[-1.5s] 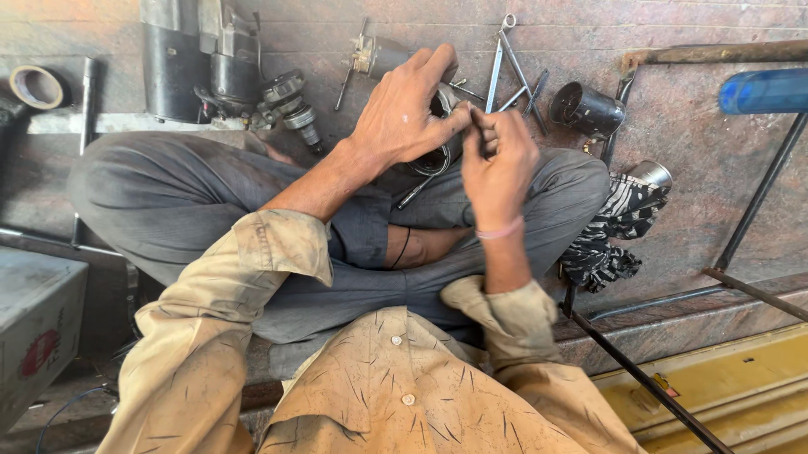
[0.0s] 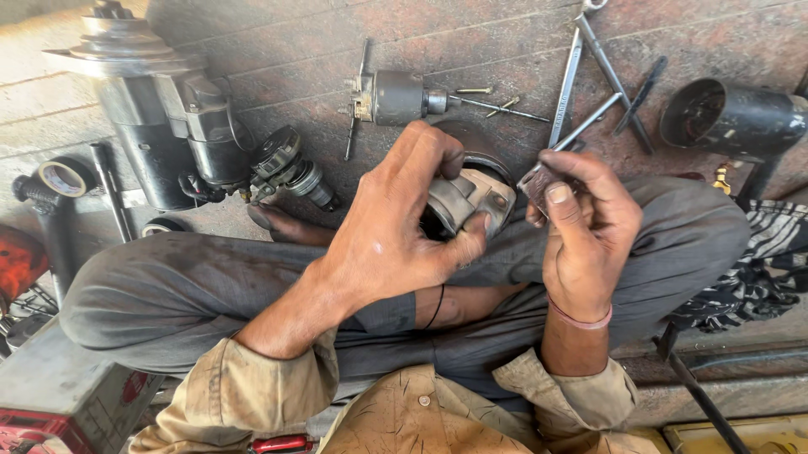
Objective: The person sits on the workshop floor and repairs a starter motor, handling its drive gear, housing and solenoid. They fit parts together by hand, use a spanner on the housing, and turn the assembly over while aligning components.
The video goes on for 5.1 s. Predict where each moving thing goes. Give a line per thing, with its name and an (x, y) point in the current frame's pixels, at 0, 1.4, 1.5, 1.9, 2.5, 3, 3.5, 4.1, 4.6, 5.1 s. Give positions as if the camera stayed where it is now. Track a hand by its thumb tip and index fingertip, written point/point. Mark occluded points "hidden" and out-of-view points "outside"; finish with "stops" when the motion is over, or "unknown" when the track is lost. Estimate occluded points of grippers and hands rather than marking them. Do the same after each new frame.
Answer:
silver starter motor housing: (465, 202) (475, 229) (477, 223) (465, 239) (457, 213) (468, 225) (480, 219) (483, 216) (491, 219) (485, 228)
small piece of sandpaper: (540, 187) (499, 206) (499, 194) (489, 212) (526, 213) (489, 239) (501, 224) (514, 215) (537, 236) (505, 155)
left hand: (481, 228)/(461, 163) (465, 264)/(461, 238) (468, 261)/(469, 235) (458, 268)/(457, 251) (426, 242)/(436, 204) (453, 250)/(451, 225) (466, 247)/(458, 209) (472, 245)/(462, 195) (476, 253)/(474, 198) (469, 262)/(483, 223)
right hand: (552, 187)/(551, 165) (500, 214)/(506, 205) (498, 204)/(502, 195) (501, 219)/(499, 204) (526, 221)/(526, 210) (486, 244)/(502, 243) (501, 226)/(513, 223) (506, 213)/(519, 210) (536, 238)/(536, 229) (513, 164)/(523, 160)

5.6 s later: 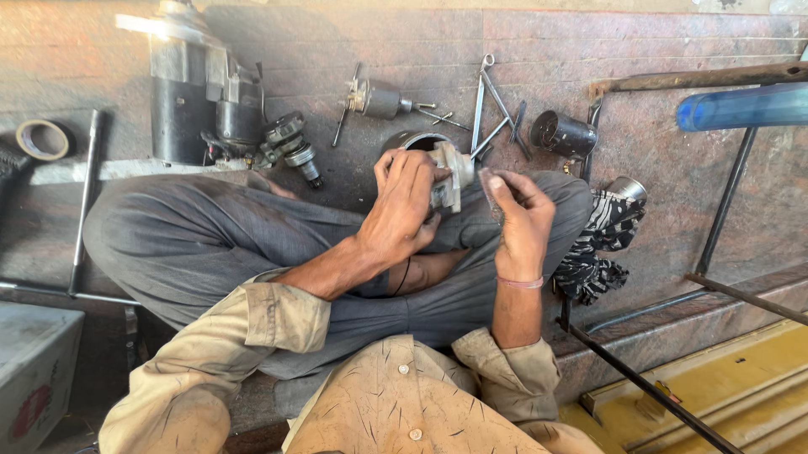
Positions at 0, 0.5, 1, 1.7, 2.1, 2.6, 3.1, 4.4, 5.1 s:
silver starter motor housing: (448, 175) (439, 149) (440, 162) (436, 174) (435, 173) (433, 176) (407, 190) (411, 158) (442, 179)
small piece of sandpaper: (487, 184) (483, 160) (464, 145) (452, 159) (448, 154) (435, 133) (424, 78) hidden (458, 160)
left hand: (437, 219)/(447, 170) (434, 206)/(454, 187) (428, 219)/(434, 124) (423, 227)/(430, 137) (421, 225)/(429, 135) (422, 228)/(426, 134) (400, 219)/(410, 147) (407, 186)/(419, 137) (451, 222)/(458, 127)
right hand: (489, 183)/(490, 173) (492, 157)/(492, 142) (471, 153)/(471, 140) (453, 166)/(456, 170) (449, 163)/(454, 167) (443, 147)/(448, 148) (415, 81)/(428, 83) (311, 139)/(313, 102) (458, 171)/(466, 166)

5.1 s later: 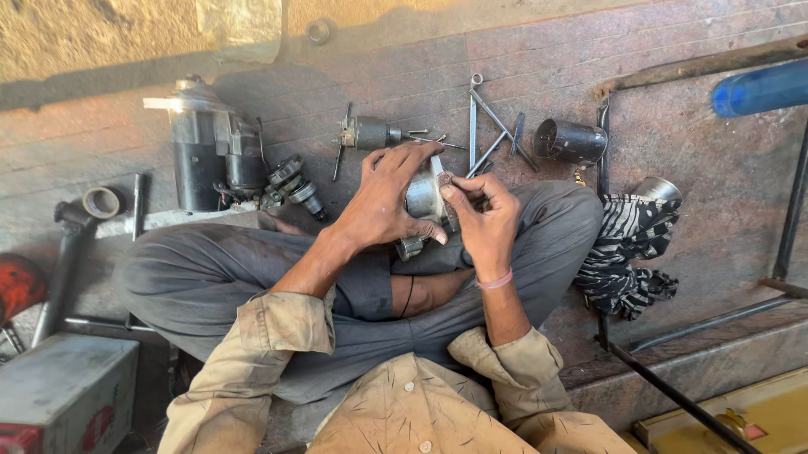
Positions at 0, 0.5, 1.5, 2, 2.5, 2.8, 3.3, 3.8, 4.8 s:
small piece of sandpaper: (446, 180) (453, 197) (443, 173) (426, 139) (440, 139) (454, 175) (441, 148) (431, 133) (455, 194)
left hand: (441, 243)/(436, 149) (426, 155)/(441, 147) (421, 149)/(410, 134) (422, 149)/(405, 133) (423, 150)/(406, 143) (425, 148)/(408, 144) (426, 150)/(409, 148) (426, 148)/(409, 140) (429, 147)/(413, 136)
right hand: (447, 191)/(455, 185) (453, 199)/(461, 203) (445, 175)/(455, 183) (428, 138)/(442, 146) (440, 139)/(452, 149) (452, 171)/(466, 178) (443, 155)/(452, 150) (437, 141)/(446, 139) (455, 200)/(465, 201)

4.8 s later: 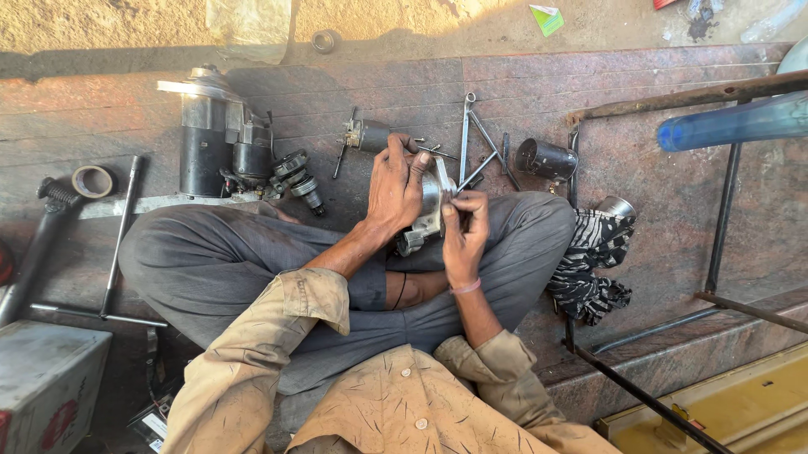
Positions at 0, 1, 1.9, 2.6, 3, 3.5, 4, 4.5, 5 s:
small piece of sandpaper: (447, 199) (452, 198) (449, 159) (453, 165) (454, 167) (459, 175) (440, 139) (436, 127) (464, 184)
left hand: (427, 155)/(412, 145) (440, 153)/(436, 139) (422, 140)/(441, 139) (419, 131)/(442, 138) (424, 137)/(441, 138) (421, 130)/(435, 133) (418, 132)/(431, 132) (425, 138)/(430, 140) (433, 139)/(434, 144)
right hand: (447, 205)/(455, 207) (453, 198)/(455, 193) (454, 164)/(456, 168) (455, 169)/(459, 170) (457, 172)/(463, 171) (458, 182)/(462, 175) (441, 140)/(445, 135) (438, 130)/(442, 127) (462, 192)/(463, 179)

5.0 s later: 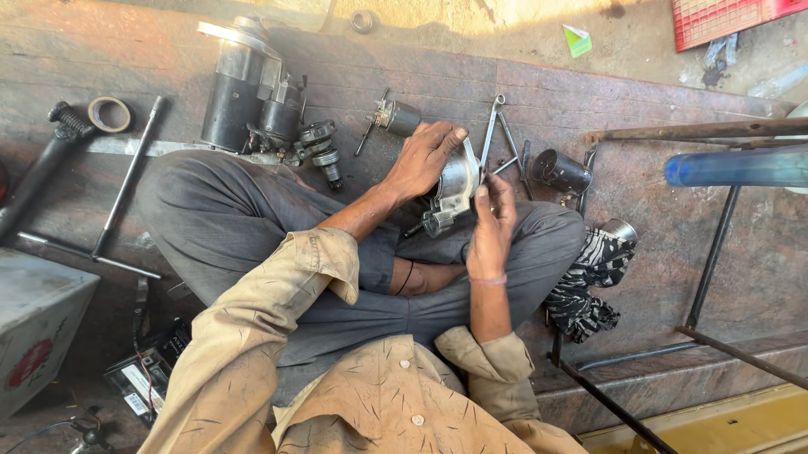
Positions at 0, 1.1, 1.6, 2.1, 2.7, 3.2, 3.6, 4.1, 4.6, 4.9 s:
silver starter motor housing: (454, 184) (454, 185) (454, 186) (453, 186) (453, 188) (458, 178) (456, 180) (478, 200) (463, 182) (436, 172)
small piece of sandpaper: (484, 182) (484, 170) (483, 167) (481, 166) (483, 176) (486, 174) (481, 173) (503, 194) (473, 188) (445, 176)
left hand: (462, 132)/(459, 139) (460, 131)/(453, 146) (462, 133)/(453, 148) (461, 138)/(456, 126) (464, 138)/(461, 139) (481, 197)/(460, 135) (466, 218)/(458, 134) (464, 228)/(489, 179) (466, 218)/(458, 163) (453, 196)/(445, 139)
right hand: (481, 189)/(483, 177) (493, 174)/(492, 173) (485, 172)/(488, 171) (482, 174)/(482, 173) (481, 182)/(480, 183) (486, 175)/(484, 172) (483, 178)/(487, 177) (501, 199)/(512, 198) (470, 191)/(489, 190) (445, 180)/(461, 172)

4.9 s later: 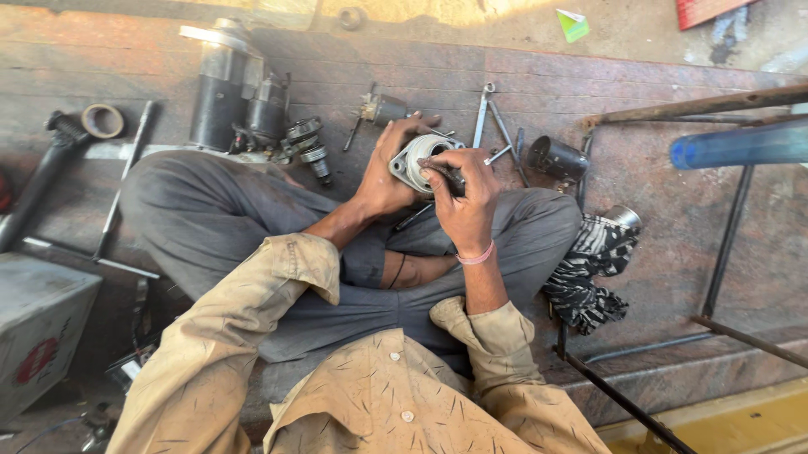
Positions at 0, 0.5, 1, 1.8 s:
silver starter motor housing: (423, 163) (430, 172) (429, 154) (441, 167)
small piece of sandpaper: (427, 165) (435, 175) (525, 160) (484, 164)
left hand: (443, 186)/(429, 129) (417, 205)/(441, 140) (429, 184)/(425, 123) (432, 194)/(446, 140)
right hand: (427, 170)/(442, 160) (434, 177)/(448, 171) (517, 167)/(536, 168) (483, 171)/(492, 163)

